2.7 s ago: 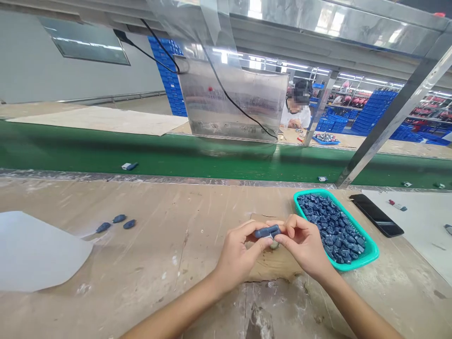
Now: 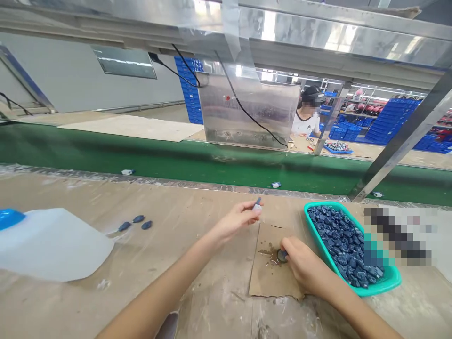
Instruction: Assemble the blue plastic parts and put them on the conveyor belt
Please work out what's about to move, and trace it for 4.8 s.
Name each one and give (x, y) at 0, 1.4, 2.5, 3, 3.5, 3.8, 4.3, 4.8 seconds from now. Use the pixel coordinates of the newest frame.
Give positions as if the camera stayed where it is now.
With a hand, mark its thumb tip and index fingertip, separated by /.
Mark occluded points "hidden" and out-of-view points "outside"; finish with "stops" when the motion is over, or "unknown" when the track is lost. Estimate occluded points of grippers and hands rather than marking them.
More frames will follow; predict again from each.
blue and white plastic assembly: (257, 205) (282, 237) (329, 252) (267, 175) (266, 179) stops
blue and white plastic assembly: (128, 171) (128, 171) (128, 171) (128, 171) (159, 187) (184, 200) (242, 230) (232, 244)
small blue plastic cover: (282, 254) (285, 239) (304, 269) hidden hidden hidden hidden hidden
small blue plastic cover: hidden hidden hidden hidden hidden (323, 220) (288, 240) (283, 254)
left hand: (262, 211)/(264, 204) (277, 246)/(279, 239) unknown
right hand: (293, 257)/(283, 261) (285, 245)/(300, 242) (315, 277)/(292, 247) (324, 230)/(312, 215) (324, 230)/(316, 228) (320, 223)/(314, 219) (290, 244)/(284, 242) (289, 255)/(283, 257)

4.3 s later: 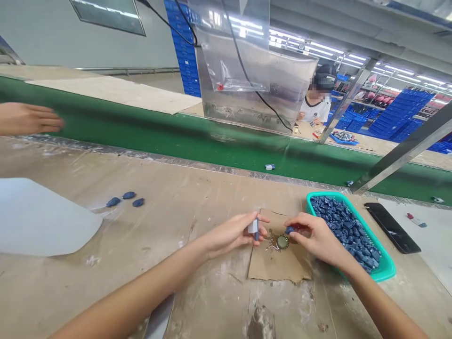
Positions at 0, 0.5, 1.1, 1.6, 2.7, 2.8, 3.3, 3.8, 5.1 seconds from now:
blue and white plastic assembly: (255, 227) (251, 238) (264, 236) (266, 238) (257, 171) (259, 162) (270, 159) stops
blue and white plastic assembly: hidden (124, 150) (124, 150) (124, 150) (124, 150) (124, 150) (192, 152) (228, 154) (265, 237)
small blue plastic cover: (290, 230) (282, 242) (280, 231) (272, 231) hidden hidden hidden hidden hidden
left hand: (260, 211)/(267, 221) (265, 241)/(270, 229) (267, 238)/(251, 227) (263, 237)/(270, 222) (244, 175)/(249, 169) (247, 167)/(250, 161) (185, 147)/(178, 136) (217, 159)/(214, 158) (273, 233)/(276, 216)
right hand: (292, 234)/(285, 231) (288, 244)/(282, 246) (284, 235)/(292, 224) (274, 234)/(287, 226) (332, 219)/(329, 216) (333, 218)/(330, 216) (334, 216)/(329, 211) (330, 217)/(327, 214) (289, 239)/(298, 240)

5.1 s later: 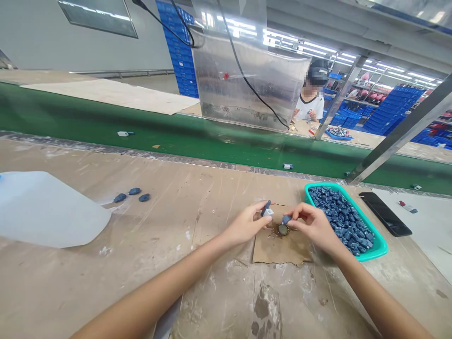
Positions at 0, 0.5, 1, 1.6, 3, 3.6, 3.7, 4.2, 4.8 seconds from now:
blue and white plastic assembly: (267, 210) (271, 213) (280, 220) (300, 223) (313, 167) stops
blue and white plastic assembly: (125, 134) (125, 134) (125, 134) (125, 134) hidden (259, 173) (268, 188) (268, 209) (276, 218)
small blue plastic cover: (286, 219) (279, 211) (283, 222) (297, 227) hidden hidden hidden hidden hidden
small blue plastic cover: hidden hidden hidden hidden hidden (284, 226) (283, 227) (286, 221) (280, 215)
left hand: (274, 217)/(276, 204) (274, 222)/(278, 210) (277, 227)/(286, 214) (293, 231)/(302, 217) (188, 145)/(189, 140) (259, 184)/(259, 175) (268, 195)/(269, 185) (274, 213)/(276, 202) (275, 222)/(278, 214)
right hand: (289, 222)/(297, 222) (281, 216)/(296, 212) (288, 222)/(296, 218) (301, 224)/(301, 217) (319, 204)/(315, 200) (292, 227)/(286, 230) (292, 230)/(283, 230) (287, 223)/(294, 217) (282, 217)/(295, 210)

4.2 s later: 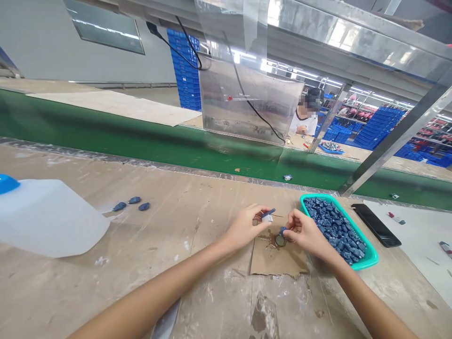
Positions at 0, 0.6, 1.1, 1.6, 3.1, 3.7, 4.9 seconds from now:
blue and white plastic assembly: (268, 216) (275, 222) (289, 218) (272, 163) (352, 170) stops
blue and white plastic assembly: hidden (138, 143) (138, 143) (138, 143) hidden (265, 201) (278, 213)
small blue plastic cover: hidden hidden hidden hidden hidden (280, 237) (279, 217)
left hand: (271, 223)/(273, 212) (273, 231)/(275, 223) (272, 229)/(279, 220) (250, 174)/(253, 169) (201, 148)/(201, 149) (264, 210)/(264, 198) (278, 220)/(274, 217)
right hand: (284, 233)/(291, 227) (279, 226)/(291, 219) (300, 216)/(299, 207) (321, 215)/(312, 215) (322, 206)/(318, 203) (287, 240)/(281, 238) (278, 217)/(292, 217)

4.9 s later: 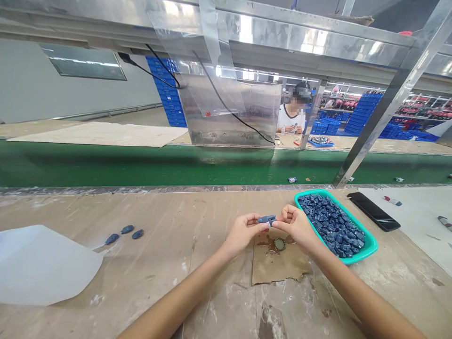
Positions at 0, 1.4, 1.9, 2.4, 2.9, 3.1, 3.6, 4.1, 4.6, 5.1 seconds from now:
blue and white plastic assembly: (266, 219) (307, 168) stops
blue and white plastic assembly: hidden (190, 150) (190, 150) (190, 150) (190, 150) (190, 150) (190, 150) (190, 150) (190, 150) (219, 166)
left hand: (271, 225)/(268, 222) (222, 178)/(225, 181) (226, 183)/(229, 185) (222, 188)/(224, 180) (219, 189)/(225, 190) (219, 189)/(224, 191) (219, 189)/(225, 189) (219, 189)/(225, 189) (219, 189)/(224, 187) (189, 179)/(198, 171)
right hand: (271, 222)/(286, 219) (317, 207)/(309, 208) (316, 208)/(311, 210) (315, 213)/(307, 213) (314, 213)/(307, 212) (315, 213)/(308, 212) (314, 213)/(307, 212) (314, 213)/(307, 212) (314, 210)/(307, 212) (314, 204)/(309, 206)

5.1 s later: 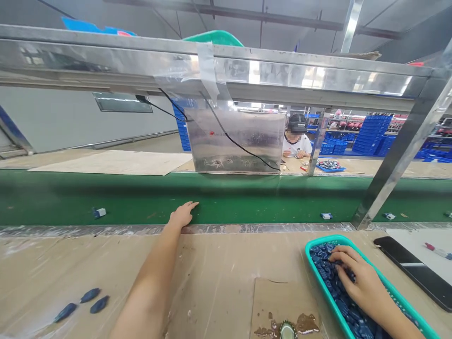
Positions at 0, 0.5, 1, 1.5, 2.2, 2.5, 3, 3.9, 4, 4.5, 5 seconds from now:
blue and white plastic assembly: (194, 244) (228, 254) outside hidden hidden hidden (263, 273) (259, 247) stops
blue and white plastic assembly: (100, 213) (100, 213) (100, 213) (100, 213) (100, 213) (100, 213) (100, 213) (205, 216) (217, 233) outside outside
small blue plastic cover: hidden hidden (292, 336) (298, 296) (283, 304) (291, 328) hidden hidden hidden hidden hidden
small blue plastic cover: hidden hidden hidden hidden hidden hidden hidden (346, 255) (343, 259) (290, 338) (293, 325)
left hand: (185, 216)/(197, 205) (230, 230)/(225, 226) (251, 267)/(251, 263) (273, 303)/(272, 278) (280, 313)/(280, 297) (279, 332)/(287, 313) (260, 249)/(267, 241) (211, 216)/(208, 208) (225, 229)/(221, 222) (261, 296)/(263, 270) (270, 323)/(271, 295)
right hand: (337, 264)/(330, 265) (333, 271)/(330, 269) (307, 338)/outside (301, 309)/(316, 297) (284, 315)/(300, 305) (294, 331)/(277, 300) (339, 266)/(329, 247) (345, 258)/(340, 249) (345, 264)/(340, 254) (302, 334)/outside (299, 330)/(309, 335)

